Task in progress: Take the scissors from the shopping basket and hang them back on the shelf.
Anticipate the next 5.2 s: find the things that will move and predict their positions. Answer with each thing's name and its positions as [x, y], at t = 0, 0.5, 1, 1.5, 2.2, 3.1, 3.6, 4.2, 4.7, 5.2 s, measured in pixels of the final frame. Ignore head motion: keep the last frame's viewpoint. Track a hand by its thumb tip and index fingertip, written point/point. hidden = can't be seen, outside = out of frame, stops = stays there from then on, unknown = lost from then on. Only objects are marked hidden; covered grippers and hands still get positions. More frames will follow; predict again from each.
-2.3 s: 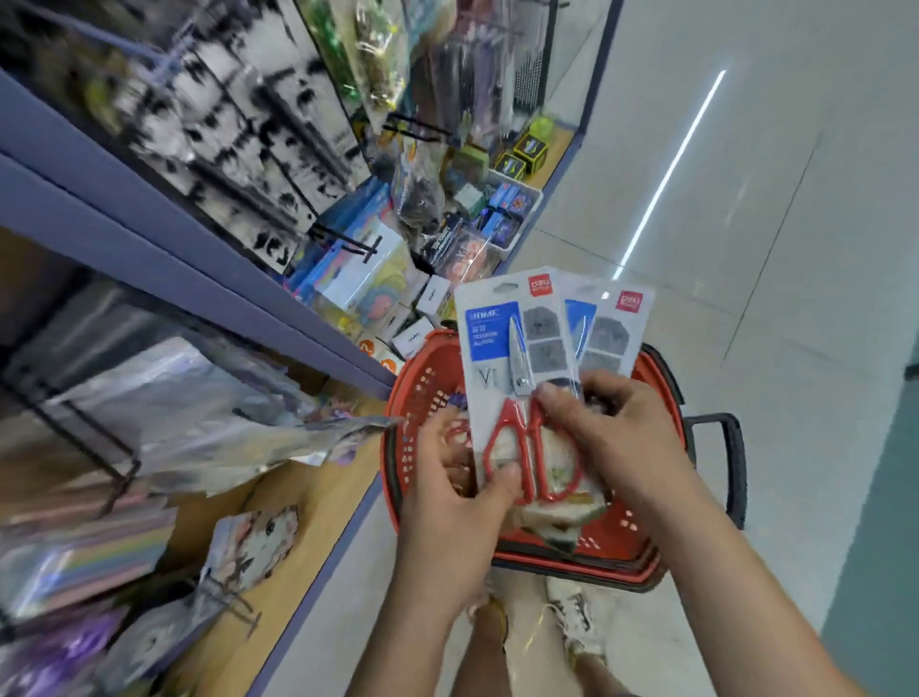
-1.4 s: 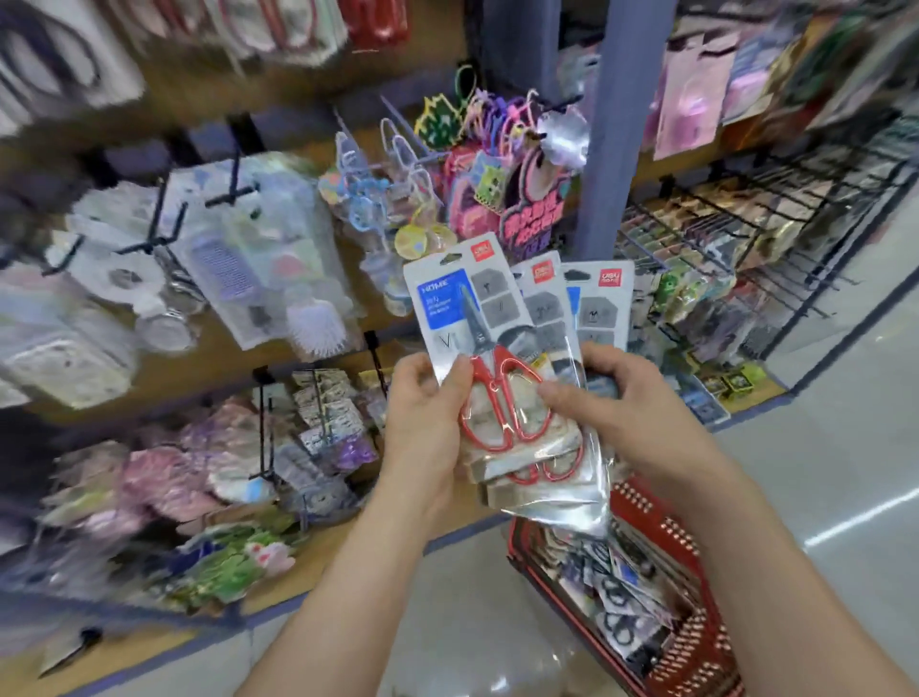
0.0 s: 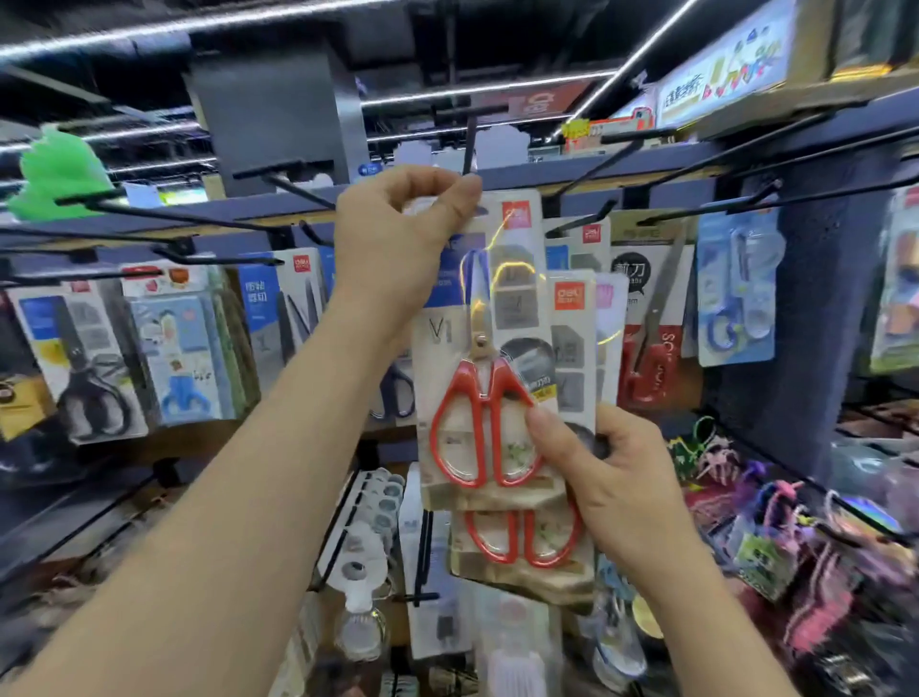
red-handled scissors pack: [481, 352] [481, 351] [465, 335] [466, 312] hidden hidden hidden hidden hidden hidden
red-handled scissors pack: [560, 424] [560, 408] [559, 409] [600, 414] [490, 345] [459, 324] [474, 316] [474, 272] [474, 272] hidden
red-handled scissors pack: hidden hidden hidden hidden [541, 491] [609, 406] [591, 411] [545, 399] [577, 393] [484, 353]
large red-handled scissors pack: [609, 352] [603, 348] [636, 355] [680, 364] hidden [568, 325] [588, 332] [614, 340] [474, 446] [431, 513]
left hand: [474, 182]/[471, 189] [474, 178]/[476, 203] [430, 326]/[425, 278] [435, 328]/[446, 282] [462, 201]/[458, 201] [444, 316]/[420, 262] [438, 325]/[435, 260] [508, 323]/[493, 302] [452, 351]/[485, 340] [438, 374]/[462, 390]
right hand: [535, 415]/[526, 437] [533, 409]/[516, 423] [586, 369]/[617, 440] [629, 384]/[607, 431] [522, 417]/[527, 458] [590, 406]/[598, 378] [605, 411]/[638, 342] [608, 408]/[592, 367] [618, 373]/[635, 320] [515, 315]/[496, 294]

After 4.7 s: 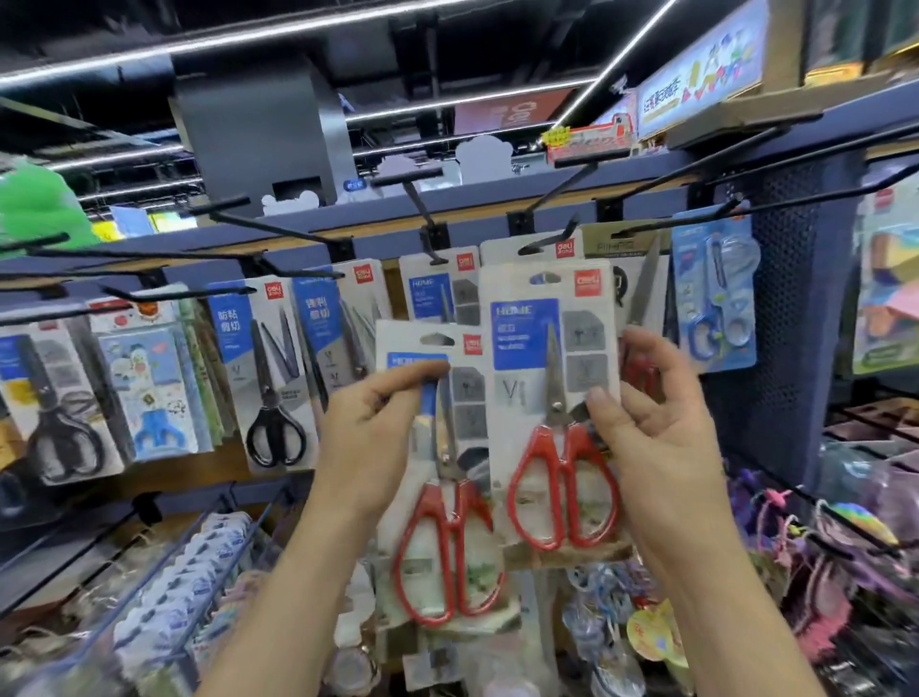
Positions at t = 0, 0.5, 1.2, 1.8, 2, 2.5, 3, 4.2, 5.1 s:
red-handled scissors pack: [554, 411] [459, 374] [450, 338] [430, 314] [430, 314] [430, 314] [430, 314] [430, 314] hidden
large red-handled scissors pack: [447, 474] [396, 554] [345, 514] [402, 456] [447, 436] [565, 354] [561, 363] [534, 342] hidden
left hand: [421, 377]/[454, 363] [400, 405]/[428, 419] [310, 402]/[258, 331] [330, 331]/[296, 340] [415, 317]/[417, 301] [569, 210]/[568, 206] [562, 197]/[562, 209] [581, 484]/[601, 471] outside
right hand: [590, 393]/[604, 338] [483, 337]/[463, 316] [464, 369]/[467, 306] [455, 504]/[441, 488] [486, 500]/[490, 521] [581, 435]/[560, 450] [578, 437]/[559, 435] [869, 666]/[832, 662] outside

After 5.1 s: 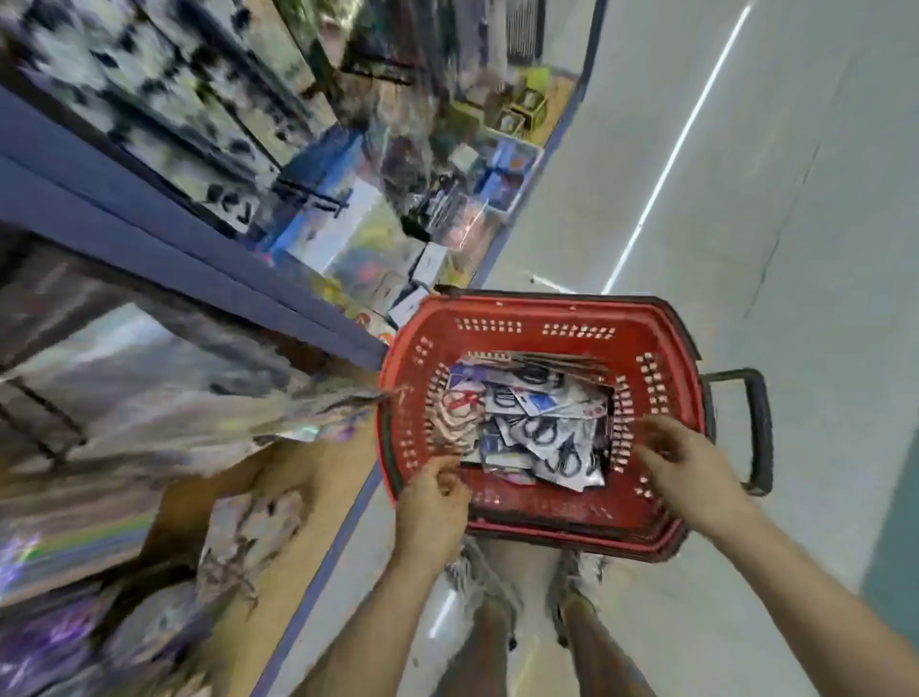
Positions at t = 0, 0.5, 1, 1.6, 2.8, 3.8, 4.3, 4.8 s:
red-handled scissors pack: hidden hidden hidden [464, 419] [487, 420] hidden hidden hidden
red-handled scissors pack: hidden hidden [473, 421] [545, 440] [525, 371] hidden hidden hidden
left hand: [452, 481]/[458, 464] [462, 410]/[449, 423] [484, 433]/[467, 418] [481, 419]/[461, 426] [483, 404]/[483, 395] unknown
right hand: [631, 451]/[625, 428] [529, 444]/[535, 420] [475, 403]/[489, 408] [532, 430]/[527, 423] [519, 395]/[520, 395] unknown

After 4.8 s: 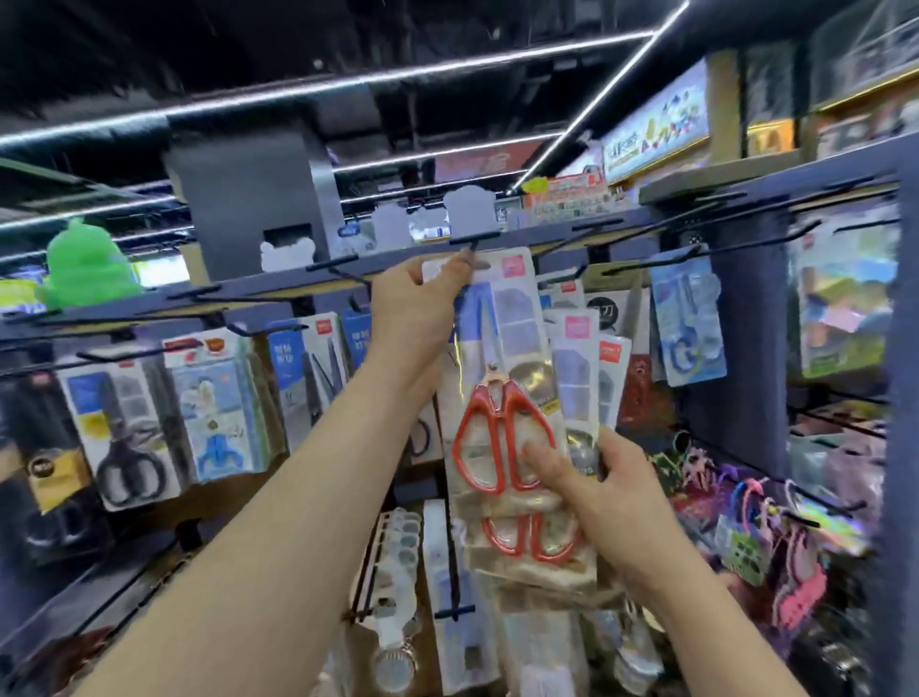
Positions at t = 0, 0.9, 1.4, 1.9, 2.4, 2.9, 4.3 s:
red-handled scissors pack: [495, 377] [492, 377] [471, 361] [493, 296] hidden hidden hidden
red-handled scissors pack: [567, 424] [552, 405] [595, 412] [546, 420] [514, 375] [492, 373] hidden
red-handled scissors pack: hidden hidden hidden [592, 360] [583, 375] [578, 401] [534, 379]
left hand: [467, 253]/[471, 275] [469, 371]/[459, 316] [457, 358]/[435, 321] [518, 321]/[513, 316] [477, 258]/[480, 267] [473, 359]/[462, 313] [501, 272]/[500, 273]
right hand: [531, 446]/[524, 438] [534, 417]/[543, 449] [601, 401]/[601, 435] [545, 414]/[537, 416] [541, 408]/[539, 436] [553, 394]/[563, 440] [562, 419]/[534, 408]

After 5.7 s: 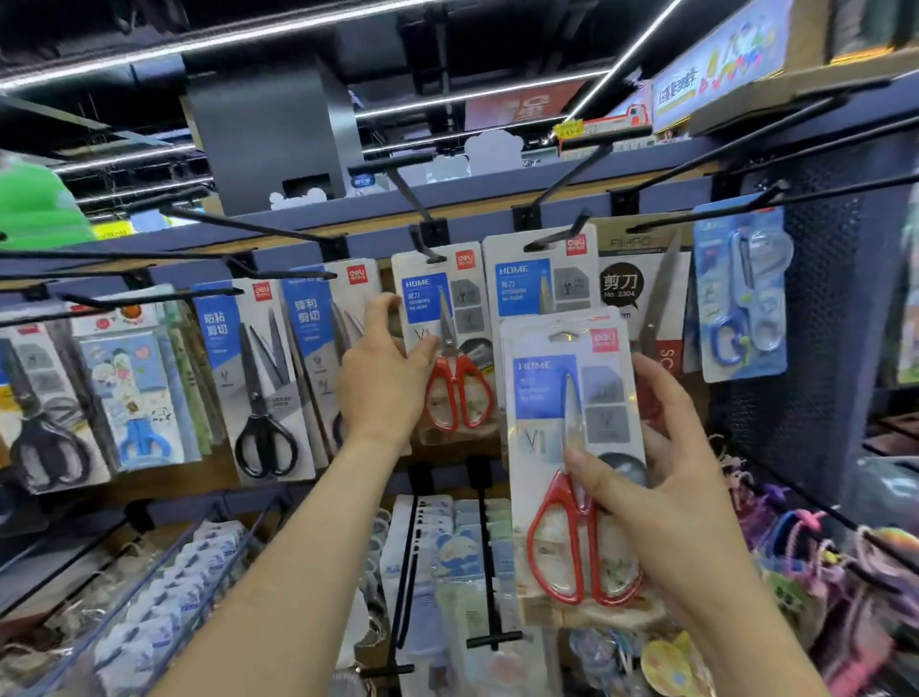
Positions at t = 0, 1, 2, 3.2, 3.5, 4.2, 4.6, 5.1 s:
red-handled scissors pack: [449, 345] [427, 281] hidden hidden hidden hidden hidden hidden
red-handled scissors pack: [577, 460] [479, 459] [436, 396] [426, 263] hidden hidden hidden hidden
red-handled scissors pack: hidden [549, 385] [481, 573] [516, 417] [465, 362] [451, 370] [454, 383] [456, 373]
left hand: [433, 328]/[401, 299] [427, 318]/[409, 329] [416, 317]/[393, 258] [485, 309]/[480, 273] [408, 218]/[404, 201] [409, 204]/[411, 212] [415, 220]/[430, 227] [414, 269]/[394, 239]
right hand: [564, 454]/[622, 353] [539, 465]/[519, 409] [481, 389]/[462, 421] [538, 409]/[525, 386] [512, 431]/[499, 446] [494, 436]/[477, 445] [481, 438]/[464, 446] [483, 423]/[471, 431]

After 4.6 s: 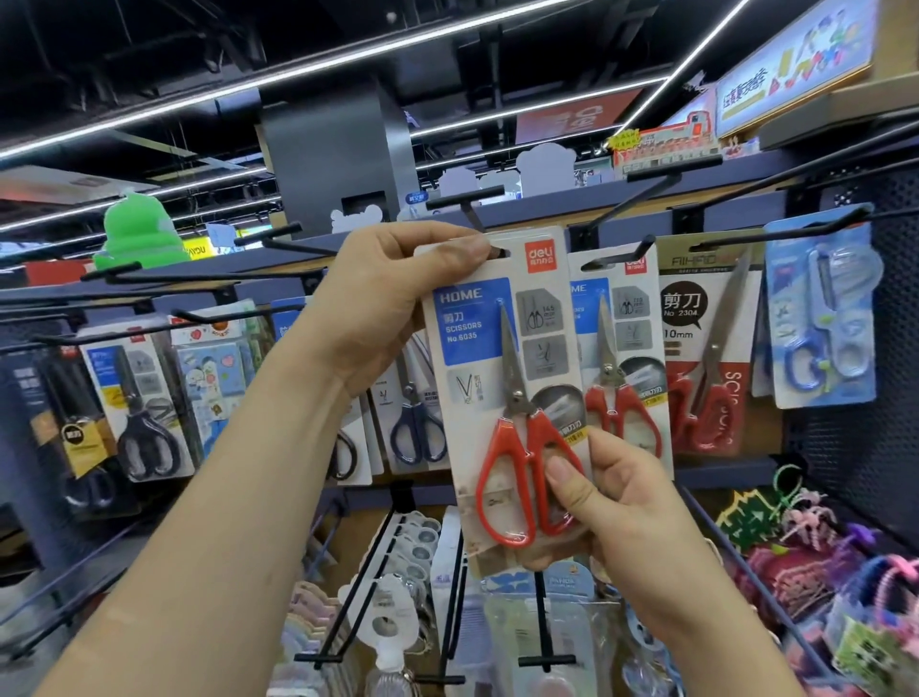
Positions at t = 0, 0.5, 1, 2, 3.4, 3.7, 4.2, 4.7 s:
red-handled scissors pack: [514, 402] [513, 391] [495, 363] hidden hidden hidden hidden hidden
left hand: [482, 248]/[494, 252] [473, 289]/[456, 261] [473, 369]/[459, 308] outside outside outside outside outside
right hand: [539, 457]/[522, 464] [539, 441]/[527, 449] [563, 450]/[551, 441] unknown

